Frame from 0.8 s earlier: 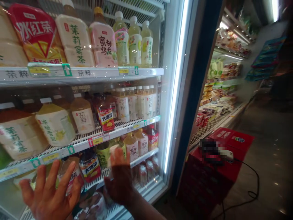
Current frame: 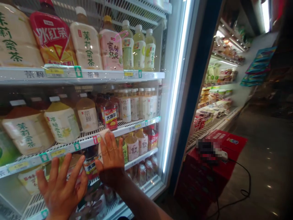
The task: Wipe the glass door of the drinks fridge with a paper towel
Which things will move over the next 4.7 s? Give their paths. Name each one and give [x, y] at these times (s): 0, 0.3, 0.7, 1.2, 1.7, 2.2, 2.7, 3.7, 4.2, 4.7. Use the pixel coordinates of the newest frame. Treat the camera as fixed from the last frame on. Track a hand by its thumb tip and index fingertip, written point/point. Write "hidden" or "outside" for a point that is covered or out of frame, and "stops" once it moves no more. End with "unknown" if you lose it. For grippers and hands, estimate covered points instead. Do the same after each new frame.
white paper towel: [104, 136] [101, 123] [87, 110] [38, 67] outside outside [63, 31] [79, 56] [79, 40] [29, 76]
left hand: [84, 170]/[82, 160] [84, 171]/[82, 160] [55, 160]/[38, 142] [9, 146]/outside outside [8, 125]/outside [38, 114]/outside unknown
right hand: [95, 164]/[100, 143] [95, 152]/[98, 134] [84, 142]/[81, 122] [45, 124]/[29, 86] outside [20, 122]/outside [52, 93]/[50, 52] [79, 102]/[78, 67] [84, 100]/[66, 90] [42, 122]/[35, 82]

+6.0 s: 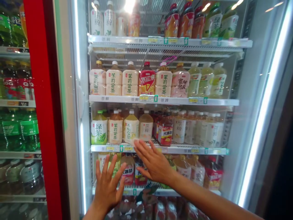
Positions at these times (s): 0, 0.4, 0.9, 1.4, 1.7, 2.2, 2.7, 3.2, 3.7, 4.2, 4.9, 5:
white paper towel: [136, 144] [143, 165] [181, 156] [219, 112] [210, 113] [173, 132] [143, 146] [135, 141] [148, 165] [191, 176] [165, 182] [161, 183]
left hand: [124, 176]/[126, 165] [132, 190]/[133, 178] [155, 176]/[158, 164] [170, 142]/[176, 126] [167, 140]/[172, 124] [153, 151]/[157, 137] [127, 163]/[130, 150] [113, 166]/[114, 153] [130, 169]/[132, 156] [166, 188]/[171, 175] [148, 202]/[151, 189] [145, 200]/[148, 187]
right hand: [137, 176]/[132, 156] [148, 186]/[143, 169] [177, 168]/[181, 153] [194, 139]/[209, 122] [190, 139]/[205, 119] [164, 153]/[175, 137] [137, 165]/[142, 145] [124, 168]/[126, 149] [147, 178]/[152, 162] [176, 188]/[188, 175] [162, 208]/[165, 192] [157, 203]/[161, 185]

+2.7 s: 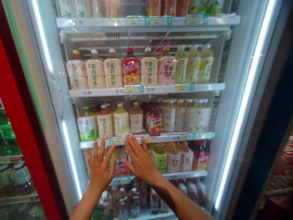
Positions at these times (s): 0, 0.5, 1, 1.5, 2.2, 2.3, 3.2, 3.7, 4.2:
white paper towel: [128, 138] [121, 134] [135, 156] [177, 161] [153, 169] [150, 170] [119, 160] [121, 154] hidden
left hand: [114, 156]/[114, 144] [101, 161]/[98, 149] [118, 162]/[116, 150] [153, 175]/[157, 163] [138, 189]/[139, 177] [135, 188]/[136, 176] [110, 192]/[106, 181] [126, 170]/[124, 158] [129, 160]/[137, 152]
right hand: [122, 157]/[125, 138] [110, 162]/[111, 143] [135, 169]/[138, 153] [163, 174]/[174, 161] [150, 193]/[153, 178] [146, 189]/[149, 173] [116, 182]/[115, 166] [142, 168]/[137, 160] [149, 163]/[146, 155]

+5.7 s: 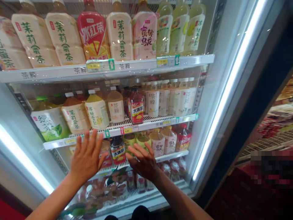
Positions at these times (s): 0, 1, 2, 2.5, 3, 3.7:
right hand: [130, 158]/[126, 155] [194, 122]/[210, 107] [193, 124]/[211, 109] [189, 123]/[209, 106] [167, 101]/[179, 77] [145, 122]/[149, 101]

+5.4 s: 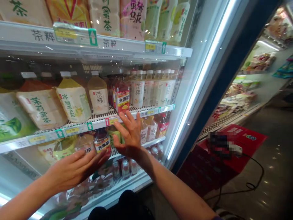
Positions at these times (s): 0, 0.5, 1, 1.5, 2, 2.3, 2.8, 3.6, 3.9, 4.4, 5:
white paper towel: hidden [123, 171] [158, 116] [173, 93] [151, 94] [137, 102] [146, 54] [99, 70] [147, 69] [148, 104] [151, 117]
right hand: [115, 141]/[112, 126] [123, 184]/[121, 176] [160, 118]/[161, 120] [165, 100]/[163, 96] [156, 93]/[154, 89] [147, 96]/[142, 93] [141, 66]/[138, 65] [106, 68]/[104, 69] [145, 80]/[140, 77] [146, 115]/[144, 104] [135, 132]/[145, 114]

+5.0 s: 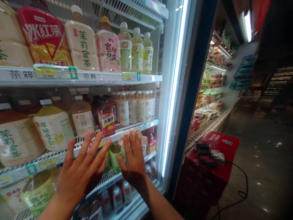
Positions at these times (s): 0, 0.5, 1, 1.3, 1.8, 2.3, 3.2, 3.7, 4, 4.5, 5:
white paper towel: [133, 138] [127, 140] [102, 169] [82, 159] [66, 193] [74, 182] [161, 129] [108, 117] [105, 94] [12, 133] hidden
left hand: [106, 157]/[111, 141] [105, 161]/[110, 145] [62, 191]/[48, 178] [42, 204]/[17, 196] outside [24, 219]/outside [120, 166]/[127, 149] [79, 144]/[85, 119] [45, 147]/[47, 115] outside unknown
right hand: [120, 155]/[125, 137] [115, 167]/[121, 147] [85, 191]/[89, 166] [58, 201]/[62, 172] outside/[38, 197] [56, 210]/[53, 186] [143, 148]/[155, 134] [106, 136]/[110, 103] [92, 131]/[91, 95] [23, 172]/outside unknown

